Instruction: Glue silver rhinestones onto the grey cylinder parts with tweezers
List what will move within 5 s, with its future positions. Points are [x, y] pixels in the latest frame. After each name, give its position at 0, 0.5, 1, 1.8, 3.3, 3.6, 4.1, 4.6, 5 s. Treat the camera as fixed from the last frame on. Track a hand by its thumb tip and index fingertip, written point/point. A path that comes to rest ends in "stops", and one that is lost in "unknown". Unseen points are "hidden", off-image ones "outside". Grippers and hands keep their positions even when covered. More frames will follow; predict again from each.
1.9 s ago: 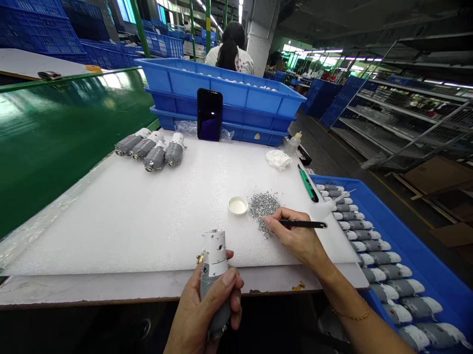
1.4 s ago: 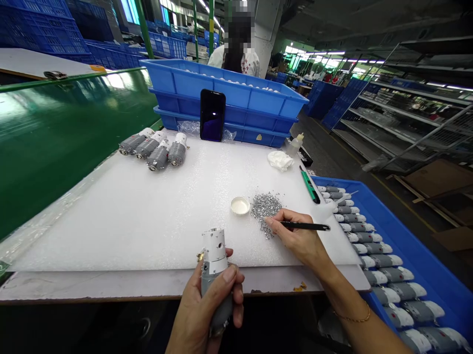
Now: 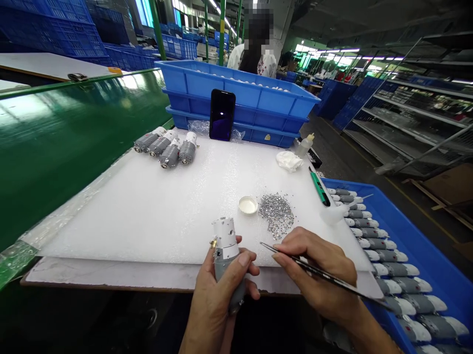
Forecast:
grey and white cylinder part: [228, 264] [228, 260] [229, 266] [226, 266] [217, 280] [217, 281] [228, 281] [241, 286] [250, 284]
black tweezers: [319, 273] [315, 299] [323, 293] [317, 275] [264, 193] [259, 194] [314, 222] [330, 258] [331, 267]
left hand: [249, 248]/[240, 241] [249, 248]/[242, 238] [247, 250]/[242, 239] [244, 251]/[241, 241] [229, 261]/[238, 253] [222, 259]/[236, 251] [218, 258]/[243, 252] [233, 264]/[255, 255] [243, 266]/[260, 257]
right hand: [277, 254]/[278, 258] [269, 274]/[266, 280] [267, 275]/[269, 280] [266, 264]/[273, 281] [246, 200]/[256, 209] [244, 201]/[254, 210] [263, 211]/[277, 232] [277, 238]/[284, 263] [276, 240]/[283, 264]

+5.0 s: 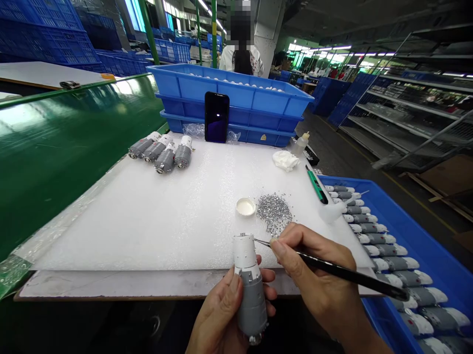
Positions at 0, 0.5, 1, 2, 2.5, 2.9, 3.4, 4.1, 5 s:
grey and white cylinder part: [249, 288] [250, 288] [248, 287] [237, 292] [236, 292] [244, 299] [248, 302] [246, 303] [238, 293]
black tweezers: [329, 268] [328, 268] [328, 273] [344, 268] [338, 265] [338, 279] [331, 281] [326, 297] [322, 256]
left hand: [241, 271]/[259, 260] [247, 272]/[261, 261] [250, 279]/[258, 264] [231, 269]/[257, 264] [234, 268]/[265, 271] [245, 273]/[275, 292] [249, 271]/[279, 297] [249, 274]/[275, 299] [251, 278]/[256, 269]
right hand: [273, 243]/[281, 267] [272, 241]/[282, 268] [273, 248]/[282, 275] [291, 244]/[297, 266] [296, 244]/[300, 260] [288, 263]/[290, 263] [280, 267]/[279, 267] [280, 267]/[276, 274] [286, 239]/[289, 248]

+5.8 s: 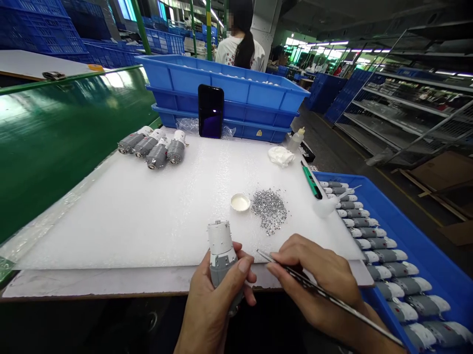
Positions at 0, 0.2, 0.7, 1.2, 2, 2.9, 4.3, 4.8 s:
grey and white cylinder part: [224, 266] [226, 262] [223, 270] [223, 270] [226, 285] [236, 289] [228, 288] [227, 287]
black tweezers: [324, 294] [309, 309] [301, 309] [311, 303] [260, 191] [314, 261] [308, 263] [307, 270]
left hand: [250, 253]/[243, 250] [250, 249]/[245, 245] [239, 262]/[234, 253] [239, 257]/[238, 250] [230, 265]/[240, 267] [245, 267]/[247, 270] [245, 271]/[232, 276] unknown
right hand: [275, 262]/[273, 271] [272, 280]/[263, 291] [268, 286]/[254, 290] [265, 274]/[260, 283] [236, 197]/[245, 208] [269, 246]/[275, 270] [265, 247]/[272, 270] [265, 248]/[269, 272]

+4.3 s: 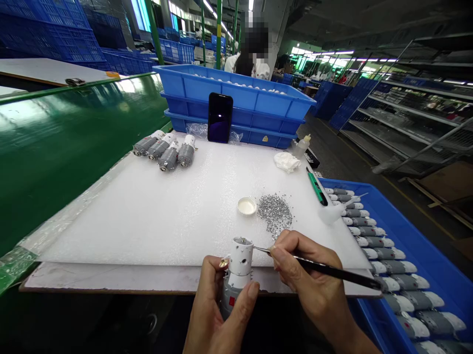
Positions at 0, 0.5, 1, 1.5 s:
grey and white cylinder part: [236, 287] [236, 286] [235, 285] [236, 299]
black tweezers: [316, 266] [315, 273] [312, 271] [338, 288]
right hand: [274, 249]/[280, 272] [273, 250]/[277, 274] [268, 248]/[274, 271] [287, 262]/[288, 271]

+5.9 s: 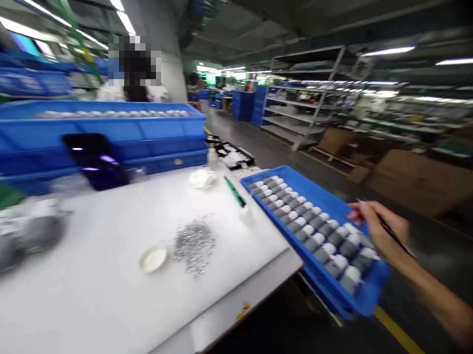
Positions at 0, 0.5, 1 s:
black tweezers: [387, 228] [347, 248] [302, 270]

